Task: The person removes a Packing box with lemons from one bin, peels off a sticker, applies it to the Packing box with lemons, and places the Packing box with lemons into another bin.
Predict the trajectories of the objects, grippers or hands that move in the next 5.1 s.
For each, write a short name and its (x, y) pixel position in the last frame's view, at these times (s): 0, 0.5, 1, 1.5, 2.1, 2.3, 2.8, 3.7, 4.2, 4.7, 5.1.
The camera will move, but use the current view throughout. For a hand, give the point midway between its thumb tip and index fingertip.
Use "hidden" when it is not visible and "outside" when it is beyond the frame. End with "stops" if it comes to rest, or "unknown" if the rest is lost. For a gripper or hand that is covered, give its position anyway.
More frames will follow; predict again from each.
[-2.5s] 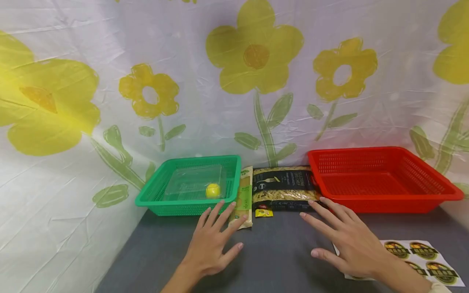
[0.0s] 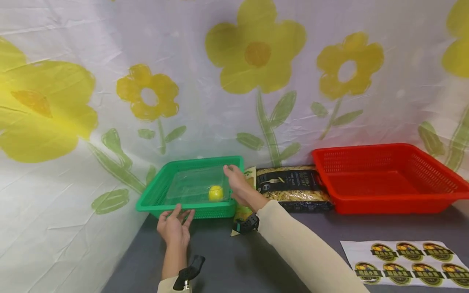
clear plastic box with a lemon inside: (197, 186) (197, 186) (197, 186) (194, 183) (194, 175) (201, 174) (224, 168) (274, 195) (295, 220) (299, 234) (298, 239)
right hand: (221, 166) (218, 170) (218, 176) (217, 171) (224, 163) (231, 161) (256, 156) (305, 184) (327, 207) (331, 221) (329, 228)

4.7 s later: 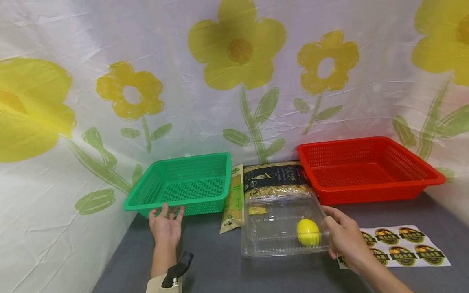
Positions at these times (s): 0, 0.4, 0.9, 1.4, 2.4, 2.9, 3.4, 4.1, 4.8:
left hand: (159, 203) (160, 203) (162, 203) (170, 206) (217, 193) (226, 200) (232, 205) (238, 207) (240, 208)
right hand: (314, 212) (312, 218) (313, 219) (312, 219) (343, 206) (349, 220) (351, 229) (351, 235) (354, 235)

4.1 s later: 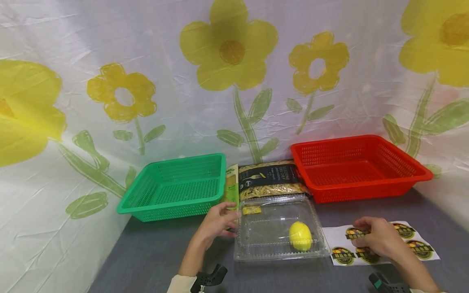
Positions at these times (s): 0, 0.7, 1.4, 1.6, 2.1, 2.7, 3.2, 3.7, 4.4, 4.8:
round black and gold sticker: (355, 234) (355, 235) (353, 225) (345, 215) (316, 199) (286, 202) (275, 211) (274, 215) stops
right hand: (344, 232) (347, 232) (344, 219) (338, 210) (309, 194) (281, 197) (270, 207) (268, 210) stops

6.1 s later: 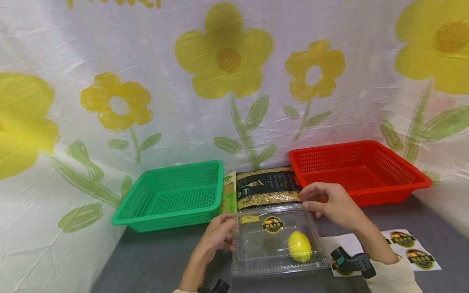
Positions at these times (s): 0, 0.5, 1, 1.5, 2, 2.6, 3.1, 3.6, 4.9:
clear plastic box with a lemon inside: (278, 239) (278, 239) (278, 239) (278, 239) (278, 239) (279, 240) (278, 239) (274, 229) (322, 162)
round black and gold sticker: (273, 225) (273, 225) (273, 225) (273, 225) (273, 225) (273, 225) (272, 224) (268, 213) (310, 147)
left hand: (232, 217) (232, 218) (232, 218) (232, 217) (234, 219) (234, 220) (233, 220) (227, 210) (273, 152)
right hand: (295, 200) (309, 194) (329, 186) (331, 188) (376, 183) (384, 186) stops

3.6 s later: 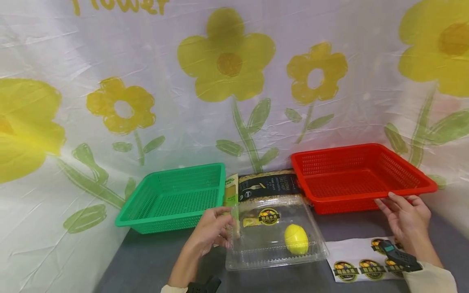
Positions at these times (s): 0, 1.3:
clear plastic box with a lemon inside: (275, 232) (323, 165)
round black and gold sticker: (269, 216) (311, 150)
left hand: (228, 212) (274, 154)

